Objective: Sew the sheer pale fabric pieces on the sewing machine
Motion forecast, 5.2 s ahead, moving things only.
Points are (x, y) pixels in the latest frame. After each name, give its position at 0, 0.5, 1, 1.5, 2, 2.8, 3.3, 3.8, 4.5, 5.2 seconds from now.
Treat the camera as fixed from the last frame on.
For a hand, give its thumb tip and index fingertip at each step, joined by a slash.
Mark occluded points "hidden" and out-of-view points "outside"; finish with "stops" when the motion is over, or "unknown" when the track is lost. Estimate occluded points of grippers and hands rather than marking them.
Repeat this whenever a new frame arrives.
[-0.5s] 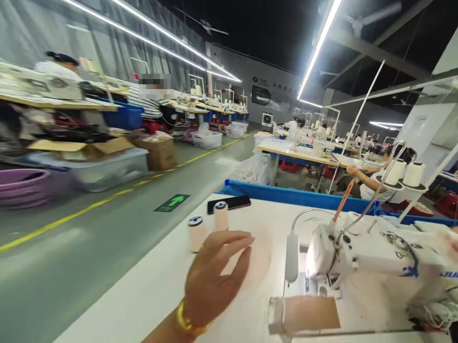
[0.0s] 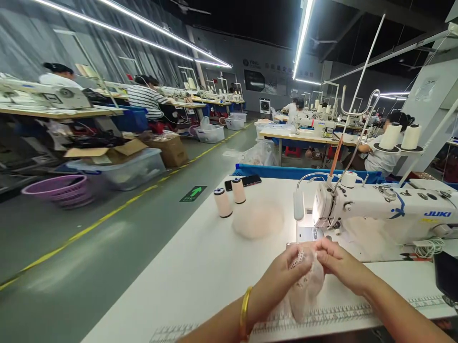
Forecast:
white lace fabric piece: (306, 281) (299, 281) (303, 263) (313, 258) (313, 261) (324, 269) (331, 276) (319, 257) (308, 264) (313, 245)
left hand: (317, 262)/(317, 256) (310, 251)/(302, 262) (308, 247)/(303, 255) (300, 251)/(311, 252) (303, 269)/(312, 274) (312, 261)/(323, 263) (316, 259)/(307, 263) (308, 247)/(306, 251) (308, 241)/(300, 248) (306, 248)/(306, 249)
right hand: (313, 247)/(313, 258) (297, 286)/(306, 247) (317, 251)/(316, 255) (323, 258)/(318, 254) (332, 262)/(324, 264) (330, 269)/(325, 265) (323, 245)/(326, 254) (320, 246)/(318, 244) (320, 250)/(326, 258) (324, 250)/(314, 252)

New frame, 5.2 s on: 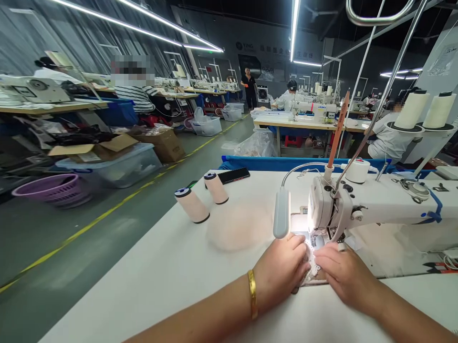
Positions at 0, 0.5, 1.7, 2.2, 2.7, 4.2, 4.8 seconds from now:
white lace fabric piece: (312, 259) (309, 257) (310, 252) (309, 252) (308, 248) stops
left hand: (303, 263)/(302, 266) (301, 264)/(305, 264) (303, 261)/(311, 258) (304, 260)/(310, 258) (304, 265)/(311, 273) (306, 252)/(310, 255) (308, 271)/(313, 278)
right hand: (327, 266)/(313, 270) (331, 264)/(314, 265) (329, 261)/(312, 258) (329, 261)/(312, 257) (328, 267)/(312, 268) (319, 252)/(319, 262) (329, 263)/(316, 265)

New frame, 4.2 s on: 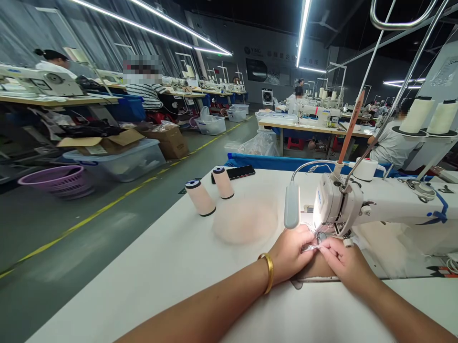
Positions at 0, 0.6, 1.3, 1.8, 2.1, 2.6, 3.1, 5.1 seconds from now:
white lace fabric piece: (312, 243) (310, 243) (310, 240) (310, 237) (309, 236) (309, 233) (309, 228) (293, 275)
red-handled thread snips: (442, 272) (442, 272) (442, 272) (442, 272) (442, 272) (442, 272) (442, 272) (393, 306)
left hand: (310, 249)/(314, 252) (312, 266)/(317, 274) (311, 260)/(317, 266) (312, 255)/(317, 263) (313, 259)/(319, 264) (312, 253)/(319, 259) (312, 248)/(314, 255) (299, 263)/(292, 256)
right hand: (323, 249)/(322, 259) (333, 260)/(320, 262) (331, 256)/(319, 256) (330, 253)/(321, 249) (331, 256)/(318, 254) (329, 252)/(319, 249) (329, 251)/(320, 244) (384, 307)/(372, 285)

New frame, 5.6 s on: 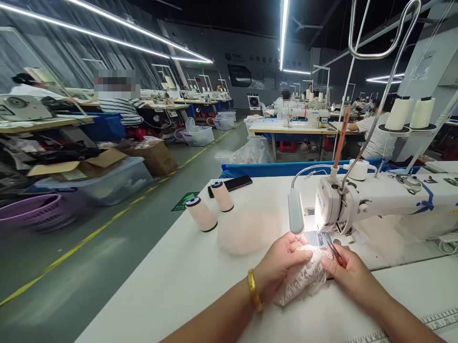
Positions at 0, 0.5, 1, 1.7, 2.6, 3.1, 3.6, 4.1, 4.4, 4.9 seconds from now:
red-handled thread snips: (335, 252) (342, 253) (341, 252) (331, 264) (332, 263) (331, 264) (332, 263) (336, 262) (339, 260) (331, 286)
left hand: (316, 253)/(305, 246) (317, 246)/(305, 239) (314, 247)/(312, 249) (318, 252)/(309, 248) (317, 258)/(312, 253) (318, 259)/(312, 252) (318, 260)/(313, 255) (320, 260)/(312, 251) (320, 263)/(315, 253) (313, 265)/(320, 251)
right hand: (322, 257)/(323, 264) (328, 253)/(332, 267) (329, 253)/(334, 268) (324, 267)/(325, 266) (327, 264)/(323, 261) (326, 264)/(323, 263) (327, 265)/(321, 261) (327, 265)/(325, 260) (326, 262)/(322, 262) (339, 271)/(325, 272)

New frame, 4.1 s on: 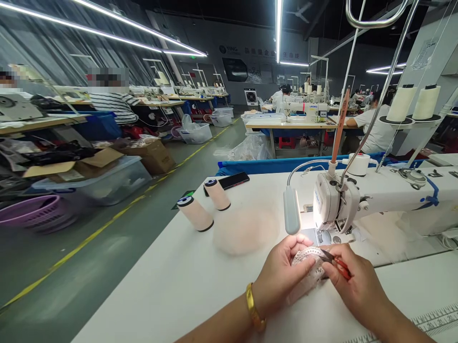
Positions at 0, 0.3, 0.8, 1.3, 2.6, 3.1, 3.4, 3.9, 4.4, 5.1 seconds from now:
white lace fabric piece: (307, 271) (307, 271) (309, 273) (305, 266) (318, 264) (317, 278) (315, 278) (313, 277) (312, 277) (311, 274)
red-handled thread snips: (336, 263) (338, 260) (329, 290) (326, 275) (342, 258) (343, 249) stops
left hand: (319, 260)/(311, 250) (319, 263)/(314, 252) (312, 265)/(319, 250) (320, 260)/(309, 246) (319, 277)/(314, 274) (326, 270)/(319, 271) (324, 263)/(316, 270) (321, 259)/(310, 273) (320, 257)/(307, 272) (318, 258)/(311, 265)
right hand: (327, 265)/(324, 259) (326, 262)/(321, 261) (338, 272)/(325, 273) (326, 280)/(323, 268) (328, 257)/(325, 268) (331, 251)/(330, 263) (330, 250)/(330, 263) (330, 248)/(329, 263) (329, 248)/(333, 264) (329, 254)/(326, 261)

